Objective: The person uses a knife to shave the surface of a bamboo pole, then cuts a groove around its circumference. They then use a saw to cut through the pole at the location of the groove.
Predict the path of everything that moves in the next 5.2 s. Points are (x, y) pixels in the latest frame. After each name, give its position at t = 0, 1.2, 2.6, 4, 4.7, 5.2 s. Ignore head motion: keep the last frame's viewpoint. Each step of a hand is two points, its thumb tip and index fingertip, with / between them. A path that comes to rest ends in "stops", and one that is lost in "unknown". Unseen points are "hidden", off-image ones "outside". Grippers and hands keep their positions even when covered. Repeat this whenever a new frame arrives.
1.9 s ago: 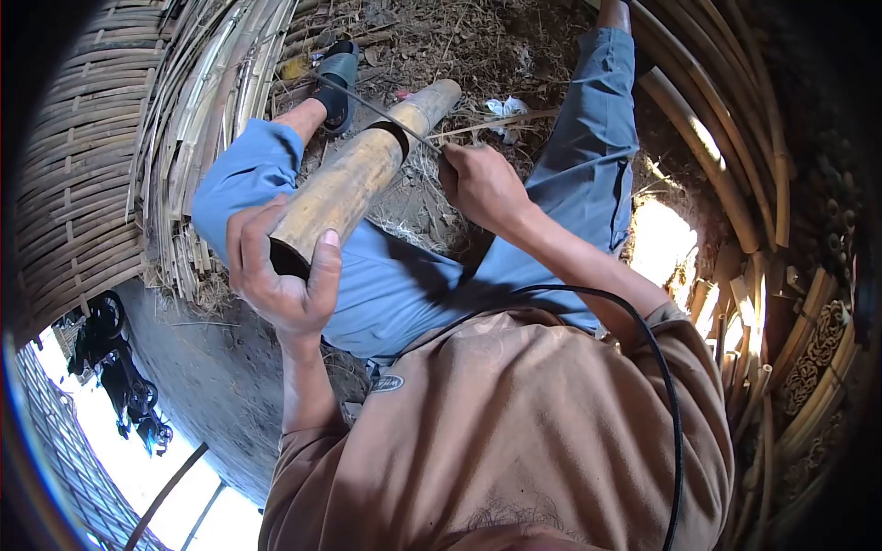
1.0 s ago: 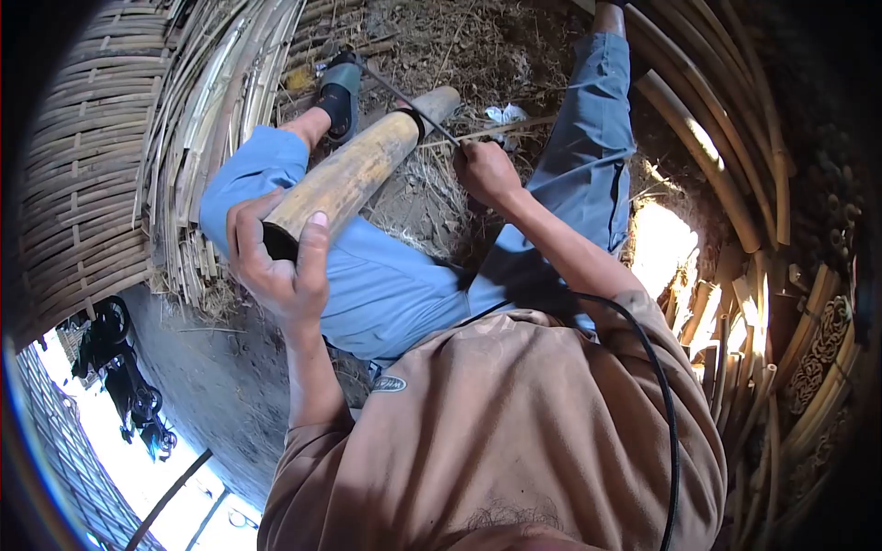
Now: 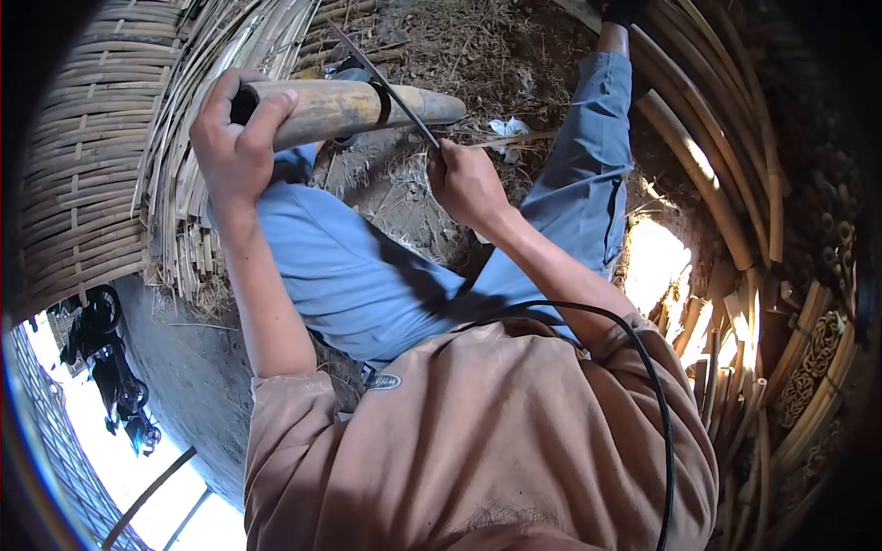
yellowish weathered bamboo pole: (345, 109) (339, 92) (346, 83) (319, 90) (314, 113) (286, 151)
long knife with pale handle: (404, 106) (424, 110) (429, 109) (481, 140) (493, 173) (489, 140)
left hand: (281, 91)/(267, 87) (259, 61)/(260, 52) (266, 44)/(258, 38) (242, 45)/(163, 72) (289, 50)/(222, 52) (272, 67)/(190, 68)
right hand: (442, 160)/(445, 159) (453, 164)/(459, 169) (450, 160)/(459, 165) (494, 175)/(500, 181) (489, 198)/(492, 202) (488, 209)/(505, 172)

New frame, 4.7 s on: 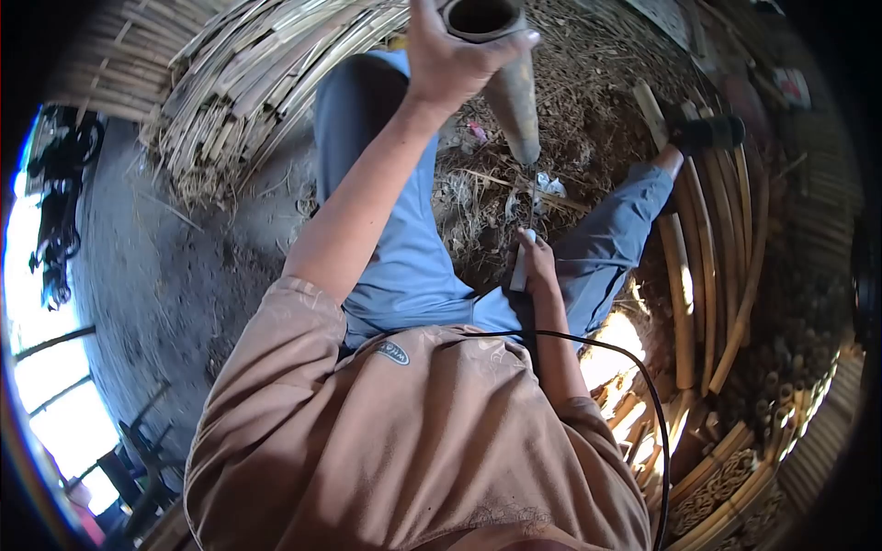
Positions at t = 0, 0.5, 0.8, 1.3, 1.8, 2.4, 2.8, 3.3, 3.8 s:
yellowish weathered bamboo pole: (507, 83) (482, 92) (480, 94) (489, 71) (524, 141) (519, 157) (515, 152) (528, 153) (530, 156)
long knife with pale handle: (532, 214) (547, 186) (567, 180) (543, 167) (549, 172) (541, 191) (501, 159) (518, 161) (529, 162)
left hand: (538, 30)/outside (545, 36)/outside (533, 30)/outside (520, 39)/outside (478, 132)/(467, 83) (450, 154)/(434, 119) (449, 134)/(430, 113) (467, 125)/(449, 104) (462, 131)/(450, 102)
right hand: (519, 232)/(517, 237) (515, 240)/(544, 218) (521, 232)/(548, 216) (512, 241)/(548, 210) (539, 215)/(543, 208) (514, 221)/(521, 219) (508, 216)/(515, 215) (512, 213)/(520, 213) (520, 203)/(526, 205)

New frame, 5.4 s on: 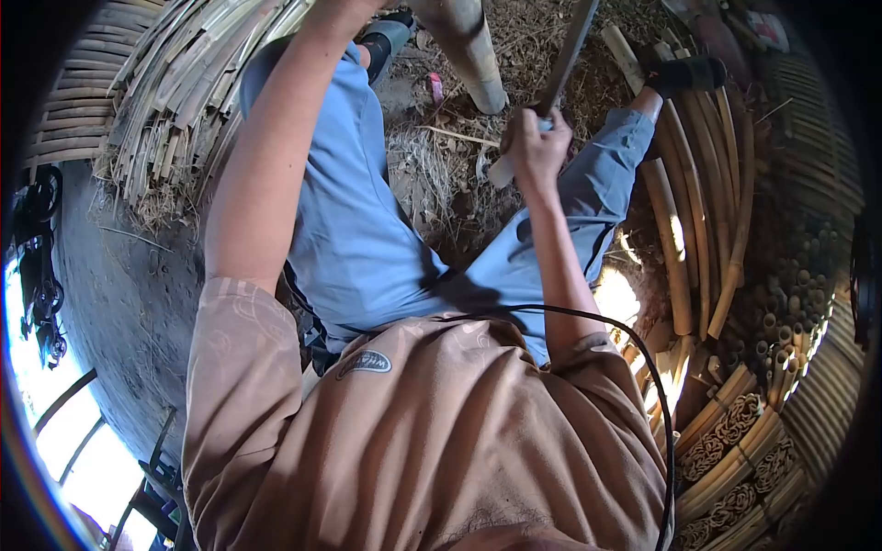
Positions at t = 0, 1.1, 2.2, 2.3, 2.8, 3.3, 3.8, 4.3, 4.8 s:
yellowish weathered bamboo pole: hidden (470, 14) (490, 20) (497, 21) (497, 29) (497, 35) (494, 46) (496, 44) (514, 43)
long knife with pale handle: hidden (498, 80) (496, 81) (494, 84) (497, 75) (505, 117) (496, 81) (504, 116) (492, 108)

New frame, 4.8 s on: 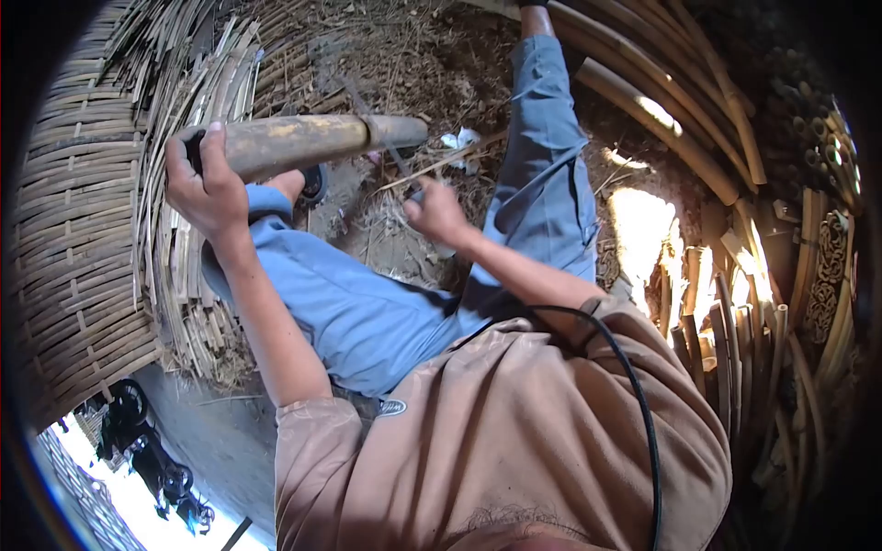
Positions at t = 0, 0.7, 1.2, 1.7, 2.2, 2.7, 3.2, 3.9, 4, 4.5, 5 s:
yellowish weathered bamboo pole: (303, 139) (297, 147) (317, 133) hidden (837, 285) stops
long knife with pale handle: (391, 152) (443, 174) (444, 168) (452, 182) (647, 123) (728, 301) (661, 344) (677, 374) (677, 371) (685, 350) (780, 228)
pale smooth bamboo pole: hidden hidden hidden hidden (718, 455) (718, 455) (718, 455) (718, 455) (718, 455) (720, 473) (763, 465)
left hand: (211, 129)/(209, 134) (233, 143)/(195, 127) (185, 143)/(173, 140) unknown
right hand: (409, 203)/(417, 190) (446, 206)/(454, 208) (446, 201)/(458, 197) (446, 208)/(455, 203) (625, 163)/(633, 157) (706, 331)/(709, 331) (656, 374)/(659, 371) (673, 391)/(681, 370) (671, 391)/(677, 369) (693, 390)/(694, 376) (777, 302)/(784, 285)

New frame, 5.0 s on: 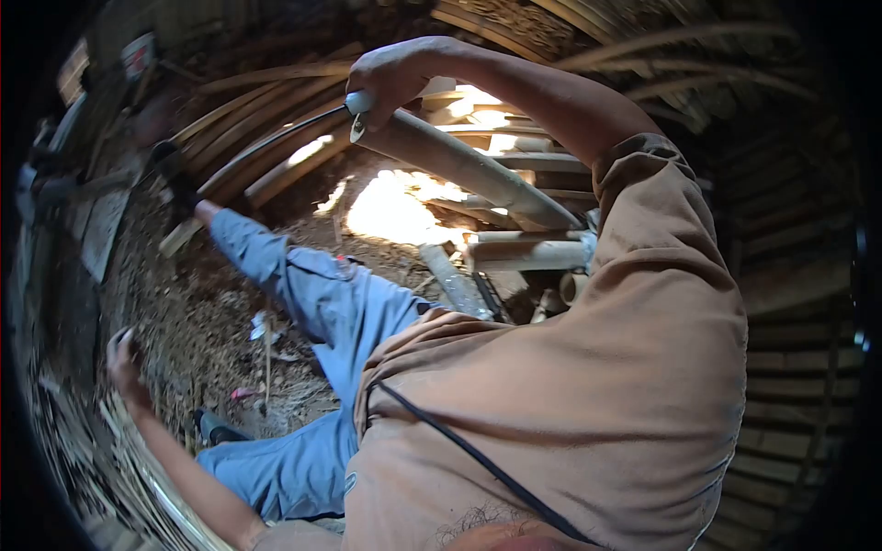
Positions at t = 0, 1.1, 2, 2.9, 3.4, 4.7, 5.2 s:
long knife with pale handle: (306, 125) (150, 129) (253, 339) (229, 370) (236, 352) (197, 354) (222, 345)
pale smooth bamboo pole: (466, 168) (130, 318) (173, 404) (185, 412) (185, 411) (183, 398) (187, 403)
left hand: (126, 337)/(127, 329) (84, 427)/(73, 394) (117, 434)/(116, 446) (126, 451)/(129, 460) (125, 450)/(126, 462) (123, 454)/(126, 441) (137, 452)/(139, 451)
right hand: (377, 128)/(374, 113) (151, 179)/(154, 157) (274, 353)/(267, 336) (259, 382)/(252, 368) (264, 362)/(267, 349) (227, 365)/(225, 354) (248, 359)/(248, 350)

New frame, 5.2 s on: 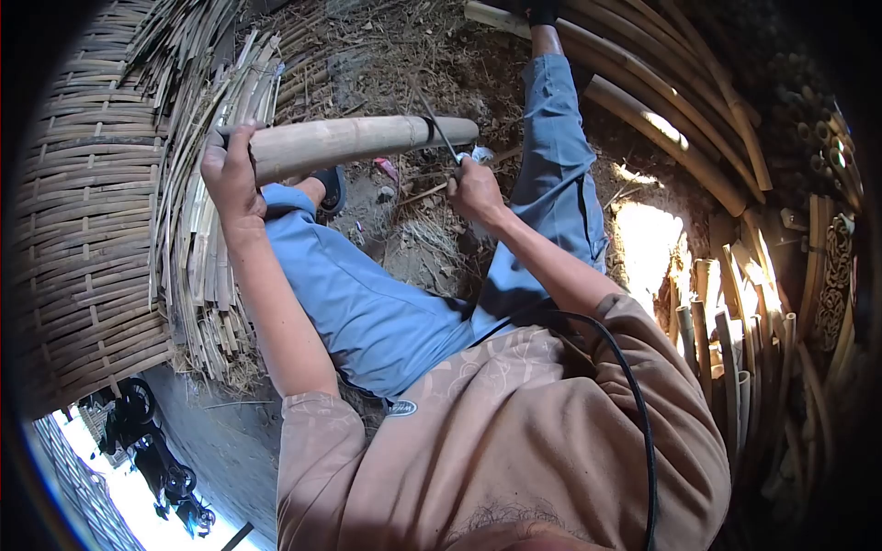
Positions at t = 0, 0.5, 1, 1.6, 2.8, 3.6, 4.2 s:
long knife with pale handle: (446, 142) (424, 138) (399, 149) (447, 150) (430, 137) (425, 135) (408, 151)
left hand: (244, 125)/(248, 125) (240, 124)/(247, 126) (245, 123)/(246, 128) (244, 129)/(243, 133) (247, 113)/(242, 123) (259, 133)/(254, 136) (261, 132)/(259, 136)
right hand: (450, 180)/(460, 174) (438, 181)/(447, 170) (423, 203)/(433, 190) (450, 193)/(461, 185) (439, 188)/(449, 176) (445, 193)/(456, 182) (437, 214)/(445, 199)

